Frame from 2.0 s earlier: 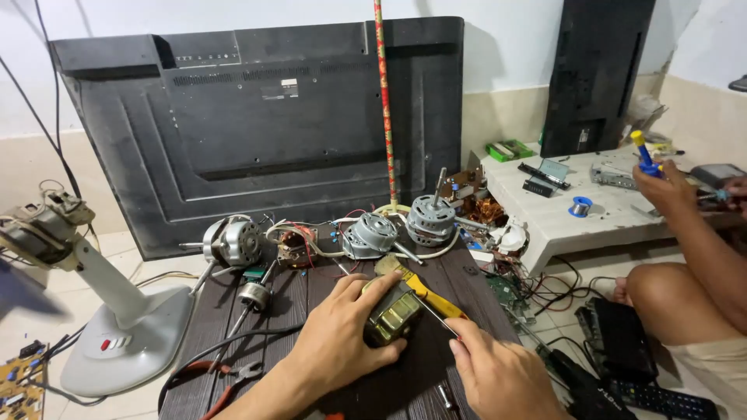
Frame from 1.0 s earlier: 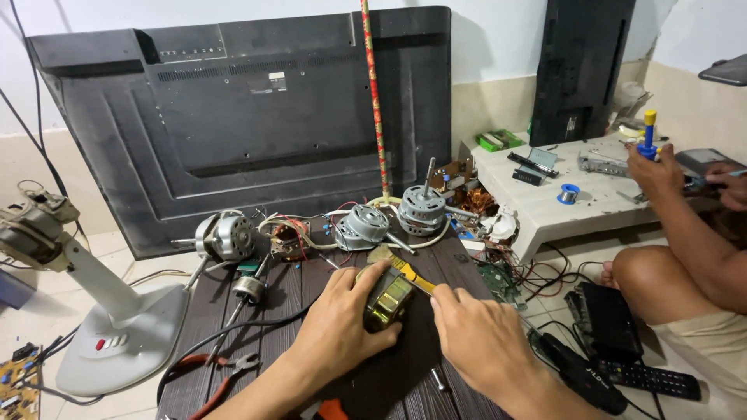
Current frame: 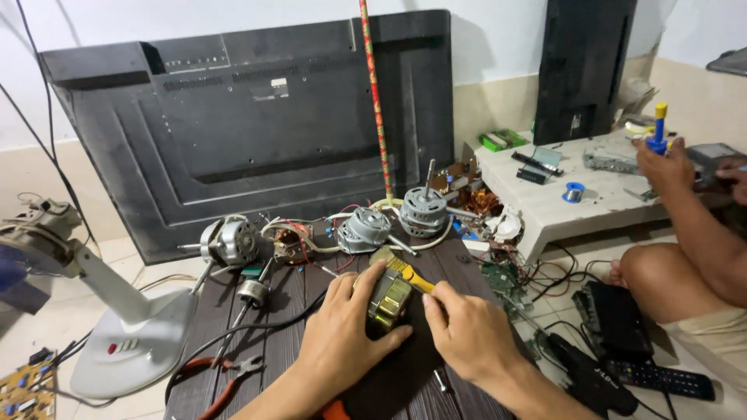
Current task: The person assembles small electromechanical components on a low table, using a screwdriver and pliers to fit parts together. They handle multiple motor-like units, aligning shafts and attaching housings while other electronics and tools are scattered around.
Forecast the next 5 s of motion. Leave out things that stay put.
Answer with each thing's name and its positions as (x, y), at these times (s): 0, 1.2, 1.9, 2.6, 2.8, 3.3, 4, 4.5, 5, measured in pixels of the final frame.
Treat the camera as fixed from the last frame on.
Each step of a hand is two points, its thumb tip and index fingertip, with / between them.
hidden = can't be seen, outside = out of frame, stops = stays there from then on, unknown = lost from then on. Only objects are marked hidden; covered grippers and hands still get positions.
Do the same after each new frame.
red-handled screwdriver: (428, 295) (442, 324) (438, 319) (433, 321) stops
silver rotor with long shaft: (253, 293) (253, 293) hidden hidden hidden (257, 301) (255, 294) (254, 289) (224, 254)
left hand: (408, 333)/(382, 261) (343, 286)/(344, 280) (308, 263)/(282, 299) (262, 262)/(255, 269) (256, 275)/(245, 266) (257, 323)/(240, 325) (253, 305)/(239, 303) (245, 295)/(237, 303) (211, 272)/(205, 262)
right hand: (427, 298)/(434, 312) (431, 323)/(435, 313) (429, 317)/(437, 313) (424, 320)/(435, 307) (424, 318)/(435, 306) (423, 318)/(433, 300) stops

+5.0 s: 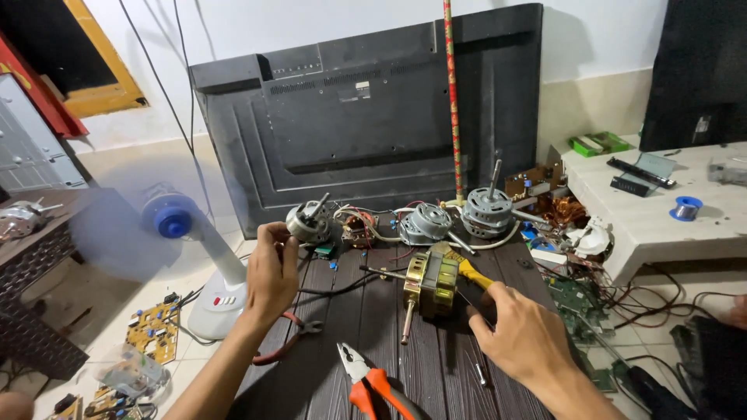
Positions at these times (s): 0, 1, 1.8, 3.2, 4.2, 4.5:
red-handled screwdriver: (480, 315) hidden (446, 330) stops
silver rotor with long shaft: (302, 225) (366, 282) (376, 285) (377, 290) (381, 293) (384, 291)
left hand: (292, 240)/(288, 231) (361, 289)/(356, 276) (369, 291)/(363, 281) (377, 312)/(363, 283) stops
right hand: (473, 312)/(486, 294) (388, 298)/(379, 275) (405, 287)/(404, 277) (421, 283)/(420, 274) (423, 280)/(425, 279) (426, 277)/(426, 277)

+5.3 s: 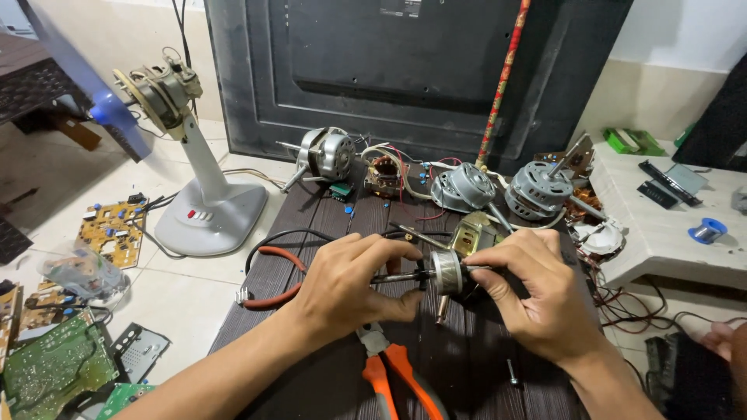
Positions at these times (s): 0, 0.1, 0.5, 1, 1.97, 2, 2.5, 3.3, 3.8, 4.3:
silver rotor with long shaft: (447, 272) (446, 271) (443, 273) (439, 272) (451, 272) (452, 272) (486, 297) (508, 382) (529, 387) (515, 385)
gray round motor end housing: (469, 186) (469, 186) (469, 186) (469, 186) (469, 186) (469, 186) (469, 186) (469, 186) (471, 184) (486, 135)
left hand: (417, 288)/(415, 256) (418, 286)/(414, 255) (428, 284)/(419, 254) (422, 284)/(418, 255) (419, 271)/(399, 264) (420, 272)/(401, 265) (369, 233)/(381, 196) (474, 204)/(464, 191) (497, 201)/(482, 153) (510, 166)/(516, 95)
right hand: (475, 272)/(471, 265) (476, 273)/(471, 265) (470, 275)/(466, 266) (467, 276)/(466, 270) (447, 290)/(462, 246) (449, 290)/(463, 248) (474, 322)/(492, 280) (497, 398)/(514, 363) outside/(543, 387) (531, 412)/(514, 371)

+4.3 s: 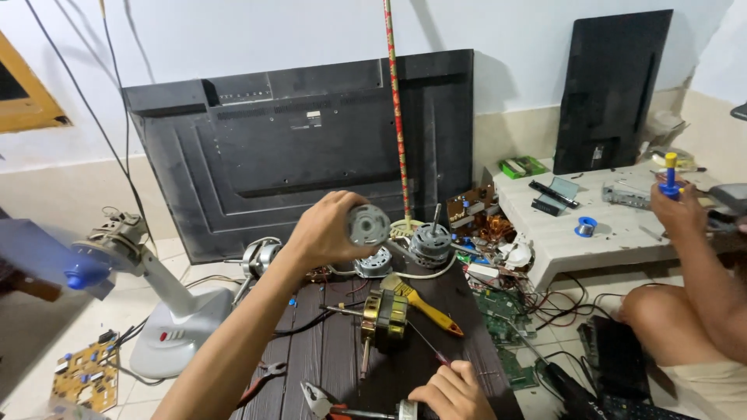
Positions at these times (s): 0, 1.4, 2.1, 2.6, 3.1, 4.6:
silver rotor with long shaft: (409, 412) (413, 409) (406, 399) (404, 415) outside (483, 403)
gray round motor end housing: (368, 225) (295, 318) (317, 368) (331, 381) (357, 414) (277, 399)
left hand: (376, 253)/(366, 205) (274, 338)/(272, 287) (282, 397)/(292, 322) (289, 407)/(331, 342) outside/(360, 357) outside/(265, 357)
right hand: outside/(416, 401) outside/(413, 391) (392, 408)/(407, 376) outside/(408, 386) outside/(384, 399) outside/(476, 383)

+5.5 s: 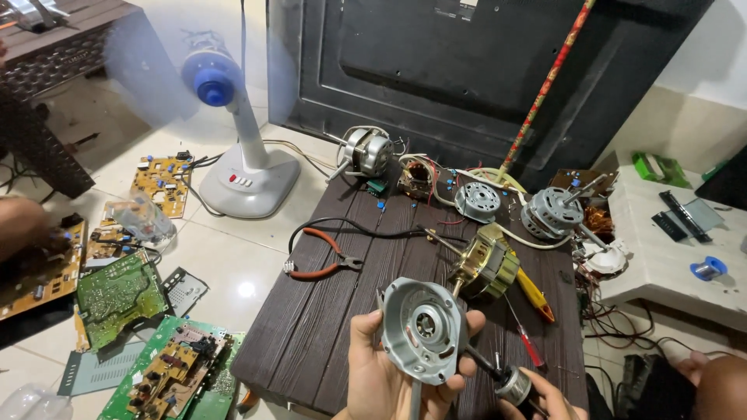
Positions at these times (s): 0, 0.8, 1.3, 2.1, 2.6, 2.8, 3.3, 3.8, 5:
silver rotor with long shaft: (515, 387) (506, 388) (503, 385) (508, 388) (501, 387) (492, 385) (489, 382) hidden (501, 360)
gray round motor end housing: (421, 329) (375, 244) (379, 208) (400, 236) (401, 237) (407, 238) (396, 238) (392, 232) (512, 350)
left hand: (381, 313)/(472, 314) (338, 228)/(380, 224) (385, 199)/(360, 186) (399, 246)/(389, 205) (404, 248)/(387, 204) (419, 238)/(413, 206) (409, 271)/(390, 207) (391, 265)/(395, 198) (490, 365)/(460, 286)
right hand: (503, 401)/(523, 365) (494, 398)/(512, 364) (492, 398)/(508, 365) (498, 400)/(515, 367) (489, 399)/(509, 366) (482, 396)/(500, 361) (484, 395)/(496, 358) unknown

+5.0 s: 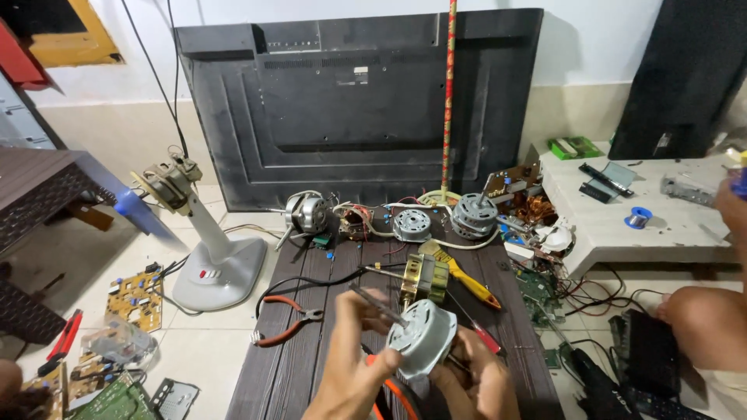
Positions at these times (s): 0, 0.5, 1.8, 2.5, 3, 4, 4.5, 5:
brass-colored fan motor with black cord: (425, 280) (425, 280) (478, 229) (481, 251) (476, 248) (483, 248) stops
silver rotor with long shaft: (444, 354) (370, 302) (321, 257) (321, 256) (323, 256) (311, 248) stops
gray round motor end housing: (421, 337) (362, 296) (310, 255) (312, 254) (314, 254) (302, 249) stops
copper-wound stator: (354, 222) (354, 222) (354, 222) (354, 222) (354, 222) (354, 222) (355, 216) (358, 188)
left hand: (390, 351)/(381, 301) (335, 281)/(391, 279) (278, 235)/(328, 230) (284, 236)/(329, 230) (285, 237)/(330, 229) (271, 242)/(310, 228) stops
right hand: (427, 362)/(434, 326) (357, 324)/(380, 277) (463, 261)/(480, 208) (480, 283)/(472, 229) (474, 281)/(465, 228) (385, 222)/(380, 214) (330, 230)/(346, 218) (336, 212)/(333, 177)

